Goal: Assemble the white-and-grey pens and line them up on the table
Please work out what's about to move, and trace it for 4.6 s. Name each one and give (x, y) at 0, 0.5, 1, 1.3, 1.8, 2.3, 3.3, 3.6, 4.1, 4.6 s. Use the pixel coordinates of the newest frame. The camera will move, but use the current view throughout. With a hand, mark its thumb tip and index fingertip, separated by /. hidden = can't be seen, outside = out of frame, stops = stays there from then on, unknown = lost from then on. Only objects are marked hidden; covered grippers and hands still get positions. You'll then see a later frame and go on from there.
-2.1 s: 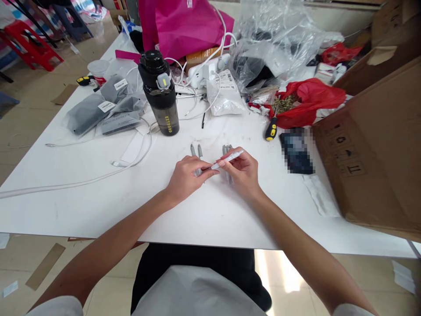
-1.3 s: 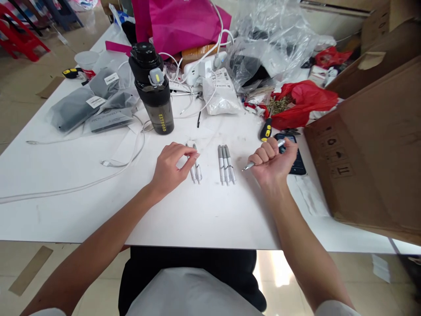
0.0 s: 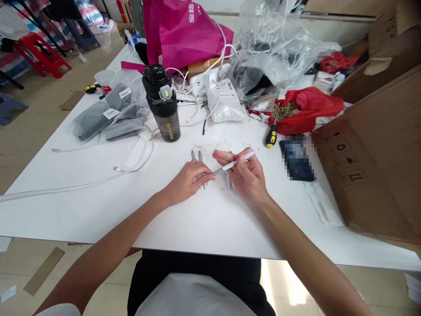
white-and-grey pen: (230, 165) (222, 166) (234, 162) (239, 165) (237, 170) stops
white-and-grey pen: (193, 155) (193, 155) (193, 155) (193, 155) (188, 169) (192, 165) (204, 154) (200, 167) (196, 165) (192, 164)
left hand: (214, 177)/(211, 181) (205, 165)/(201, 163) (201, 162)/(199, 158) (198, 163)/(196, 160) (193, 164)/(191, 160) (197, 159)/(196, 157) (191, 150)/(190, 153) (197, 155)/(188, 162) (201, 153)/(208, 169) (201, 156)/(204, 166)
right hand: (240, 156)/(238, 161) (225, 166)/(229, 167) (229, 166)/(236, 170) (239, 163)/(243, 169) (231, 163)/(241, 173) (232, 159)/(243, 170) (256, 149)/(264, 152) (255, 146)/(258, 153) (256, 148)/(263, 154) (244, 151)/(249, 160)

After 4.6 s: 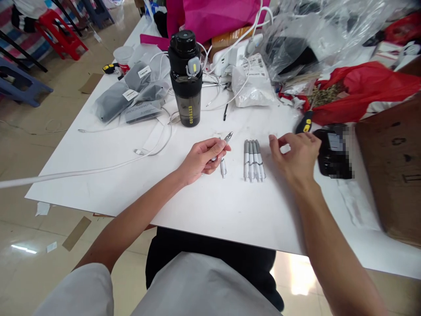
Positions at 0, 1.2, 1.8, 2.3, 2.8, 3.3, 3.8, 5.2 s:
white-and-grey pen: (221, 147) (246, 147) (257, 137) (252, 140) (237, 155) (241, 150) (236, 151) (238, 146)
left hand: (229, 140)/(228, 152) (231, 144)/(225, 152) (226, 144)/(228, 137) (227, 150)/(233, 143) (226, 146)/(218, 163) (231, 147)/(225, 146) (234, 154)/(225, 136) (226, 146)/(226, 146)
right hand: (272, 138)/(276, 149) (261, 144)/(256, 149) (282, 142)/(296, 142) (264, 143)/(280, 136) (247, 160)/(243, 160) (252, 156)/(247, 157) (248, 158)/(244, 158) (253, 154)/(250, 148)

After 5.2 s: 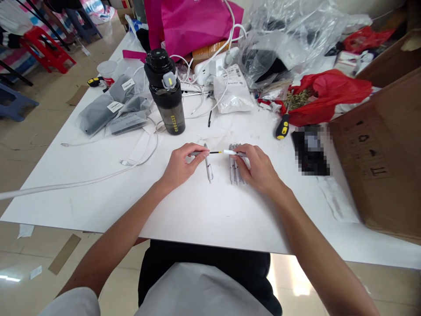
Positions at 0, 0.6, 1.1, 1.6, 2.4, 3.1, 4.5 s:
white-and-grey pen: (220, 152) (214, 154) (213, 162) (210, 152) (219, 163) stops
left hand: (208, 153)/(209, 153) (212, 157)/(212, 154) (217, 167)/(217, 162) (208, 155)/(207, 150) (216, 165)/(217, 163) stops
right hand: (235, 159)/(232, 154) (232, 161)/(223, 153) (224, 166)/(219, 164) (235, 158)/(232, 158) (223, 167)/(223, 164) (223, 168)/(218, 165) (224, 168)/(220, 166)

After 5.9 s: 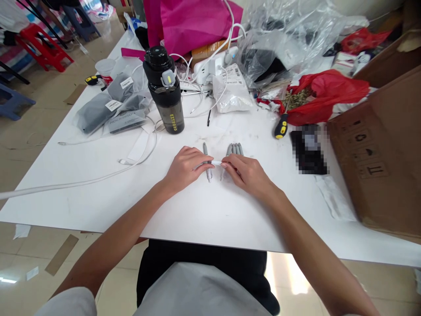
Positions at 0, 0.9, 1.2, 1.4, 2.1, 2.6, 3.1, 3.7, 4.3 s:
white-and-grey pen: (214, 163) (208, 144) (191, 125) (191, 127) (219, 154) (215, 162) (217, 157) (218, 154) (221, 153)
left hand: (214, 166)/(213, 162) (205, 152)/(202, 147) (188, 135)/(196, 142) (186, 133)/(198, 143) (215, 160)/(212, 162) (216, 165)/(212, 163) (212, 160)/(212, 159) (211, 159)/(209, 147) (208, 154)/(207, 150)
right hand: (223, 166)/(223, 167) (273, 134)/(293, 125) (291, 146)/(328, 147) (289, 146)/(316, 143) (284, 143)/(318, 126) (224, 167)/(221, 164) (228, 162)/(224, 161) (232, 159)/(227, 158) (235, 156)/(230, 157)

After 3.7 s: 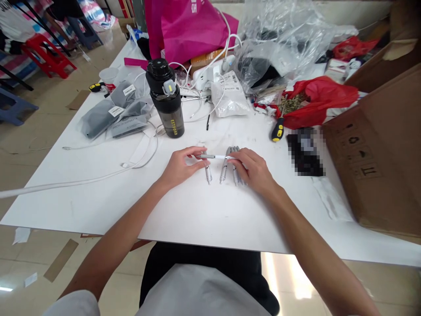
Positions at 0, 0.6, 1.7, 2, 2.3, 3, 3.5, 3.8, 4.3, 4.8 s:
white-and-grey pen: (217, 157) (219, 156) (256, 145) (276, 151) (285, 149) (283, 153) (266, 136) (257, 135) (254, 150) (248, 162)
white-and-grey pen: (208, 170) (208, 170) (208, 170) (208, 170) (208, 170) (208, 170) (208, 170) (208, 170) (201, 154) (193, 153)
left hand: (210, 162)/(209, 151) (208, 157)/(206, 153) (209, 156)/(209, 152) (206, 152)/(207, 153) (208, 154)/(208, 155) (212, 163)/(214, 161) (220, 182)/(227, 179) (223, 186)/(233, 181) (211, 167)/(214, 164) (196, 158)/(196, 148)
right hand: (231, 162)/(226, 161) (234, 159)/(229, 160) (270, 131)/(265, 138) (297, 124)/(288, 147) (309, 128)/(293, 153) (313, 127)/(294, 152) (282, 128)/(268, 133) (260, 138)/(253, 139) (251, 152)/(253, 150) (244, 154)/(253, 163)

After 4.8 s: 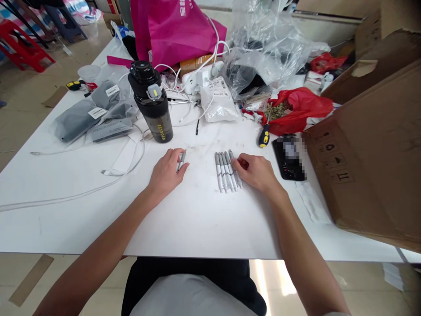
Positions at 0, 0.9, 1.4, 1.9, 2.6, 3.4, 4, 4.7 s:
white-and-grey pen: (181, 162) (187, 162) (177, 165) (174, 158) (172, 157) (188, 158) (205, 169) (206, 168)
left hand: (185, 164)/(184, 154) (185, 154)/(187, 151) (187, 153)/(185, 159) (186, 153)/(188, 156) (173, 145)/(174, 146) (185, 154)/(180, 154) (202, 169)/(198, 165) (198, 165)/(191, 173)
right hand: (233, 161)/(241, 169) (237, 156)/(241, 162) (269, 148)/(289, 144) unknown

